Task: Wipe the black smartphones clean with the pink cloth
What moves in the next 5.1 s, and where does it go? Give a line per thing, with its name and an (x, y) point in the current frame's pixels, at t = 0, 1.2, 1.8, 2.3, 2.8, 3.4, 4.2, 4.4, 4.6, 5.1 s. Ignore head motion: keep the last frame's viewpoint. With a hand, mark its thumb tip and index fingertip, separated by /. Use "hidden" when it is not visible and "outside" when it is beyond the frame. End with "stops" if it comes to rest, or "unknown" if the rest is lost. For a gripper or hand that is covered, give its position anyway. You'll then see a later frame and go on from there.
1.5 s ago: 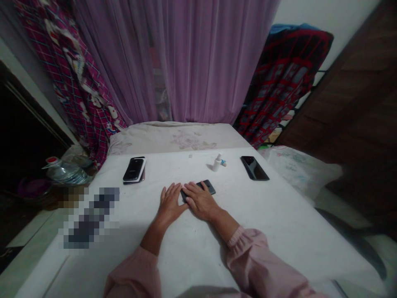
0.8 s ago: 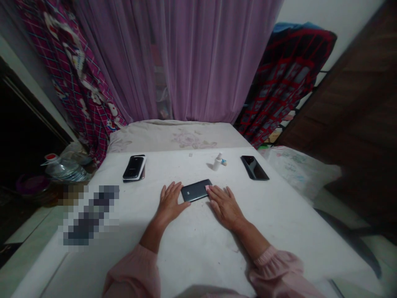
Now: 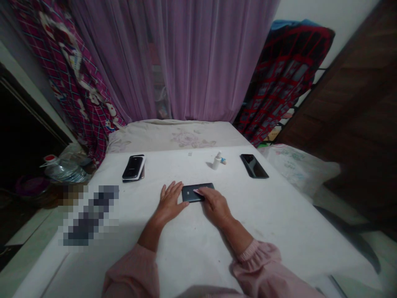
pink cloth: (197, 191) (207, 190) (208, 188) hidden hidden hidden (210, 189) (200, 193) (192, 196) (202, 193)
right hand: (204, 197)/(196, 189) (206, 191)/(203, 190) (208, 186)/(206, 191) (206, 185)/(206, 184) (203, 190)/(198, 185) (209, 190)/(203, 185) (213, 192)/(207, 189) (203, 196)/(197, 194) (194, 200)/(189, 199) (206, 196)/(199, 195)

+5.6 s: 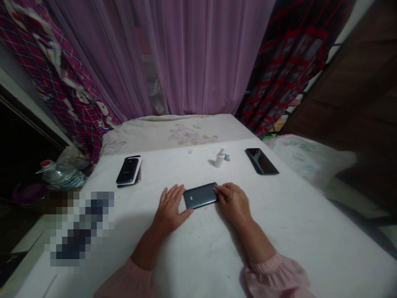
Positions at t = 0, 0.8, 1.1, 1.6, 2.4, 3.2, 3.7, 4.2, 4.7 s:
pink cloth: (216, 188) (195, 194) (187, 196) (216, 179) (213, 179) (211, 183) (200, 194) (194, 202) (189, 210)
right hand: (219, 190)/(214, 188) (186, 189)/(183, 189) (191, 196)/(185, 198) (219, 181)/(215, 178) (216, 181)/(212, 180) (216, 188)/(207, 186) (206, 202)/(198, 196) (199, 210)/(191, 205) (193, 218)/(186, 215)

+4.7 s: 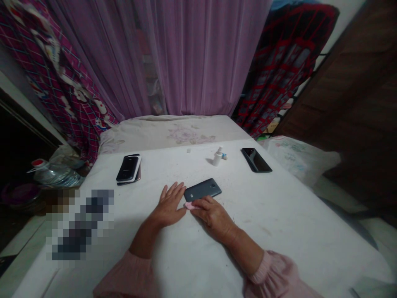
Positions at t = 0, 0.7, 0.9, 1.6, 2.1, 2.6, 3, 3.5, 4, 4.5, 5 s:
pink cloth: (189, 205) (215, 183) (212, 185) (203, 185) (217, 174) (196, 185) (206, 176) (214, 184) (195, 181) (200, 178) (187, 183)
left hand: (181, 208)/(186, 188) (188, 209)/(187, 189) (190, 202)/(189, 188) (191, 199)/(190, 188) (193, 198)/(190, 183) (189, 199)/(186, 183) (190, 198)/(186, 183) (191, 199)/(186, 183) (187, 202)/(182, 186) stops
right hand: (193, 212)/(186, 210) (218, 190)/(211, 187) (215, 191)/(207, 187) (213, 189)/(202, 188) (223, 179)/(216, 175) (202, 193)/(193, 190) (212, 181)/(204, 176) (217, 183)/(212, 184) (203, 185)/(194, 180) (209, 183)/(199, 178) (196, 188)/(187, 181)

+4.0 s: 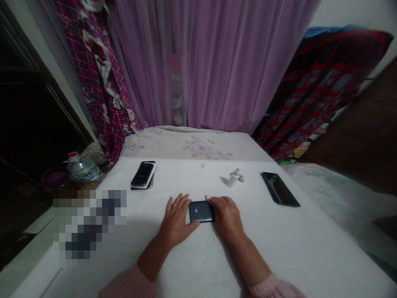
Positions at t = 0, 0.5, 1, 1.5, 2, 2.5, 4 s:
pink cloth: (207, 199) (213, 197) (198, 199) (204, 197) (216, 195) (205, 197) (217, 196)
right hand: (215, 205)/(206, 197) (221, 204)/(211, 196) (206, 207)/(198, 197) (213, 206)/(204, 196) (223, 203)/(215, 195) (214, 206)/(204, 197) (226, 203)/(215, 194)

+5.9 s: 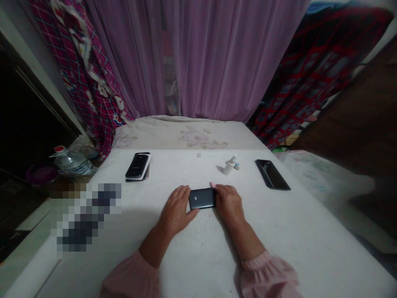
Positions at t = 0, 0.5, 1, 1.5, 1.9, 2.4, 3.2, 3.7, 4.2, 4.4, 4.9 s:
dark gray smartphone: (207, 198) (206, 198) (208, 197) (208, 198) (208, 199) (204, 193) (209, 206) (247, 203) (271, 173) stops
pink cloth: (213, 185) (212, 185) (195, 190) (197, 188) (223, 184) (238, 191) stops
left hand: (195, 208)/(192, 189) (196, 207)/(192, 189) (194, 207)/(193, 188) (195, 207)/(193, 189) (197, 210)/(193, 193) (194, 199)/(189, 194) (192, 191)/(193, 189) (202, 198)/(202, 189) (203, 201)/(202, 193) (203, 201)/(202, 193) (153, 177)/(146, 168)
right hand: (220, 194)/(210, 186) (220, 194)/(210, 186) (202, 197)/(193, 190) (204, 197)/(194, 189) (228, 188)/(221, 186) (213, 197)/(210, 188) (222, 206)/(201, 208) (260, 204)/(250, 208) (280, 181)/(275, 169) (272, 185)/(274, 172) (270, 188)/(267, 180)

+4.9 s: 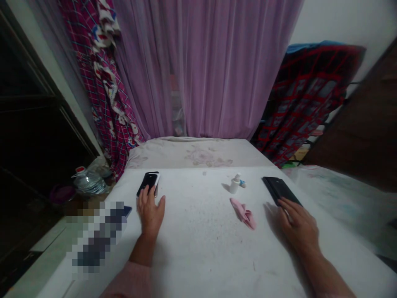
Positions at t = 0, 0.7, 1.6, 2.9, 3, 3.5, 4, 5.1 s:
pink cloth: (243, 213) (232, 211) (248, 214) (237, 204) (236, 206) (224, 209) (221, 209) (234, 208)
black smartphone with rounded corners: (148, 184) (149, 185) (217, 220) (223, 218) stops
left hand: (162, 196)/(156, 187) (151, 192)/(142, 186) (202, 211)/(203, 212) (218, 229)/(215, 210) (218, 228)/(215, 210) (217, 227)/(215, 209) (218, 227)/(216, 210) (222, 227)/(217, 211)
right hand: (279, 207)/(276, 199) (234, 219)/(233, 205) (247, 210)/(244, 208) (236, 208)/(231, 207) (234, 208)/(230, 206) (222, 209)/(219, 209) (221, 209)/(218, 210) (232, 210)/(229, 206)

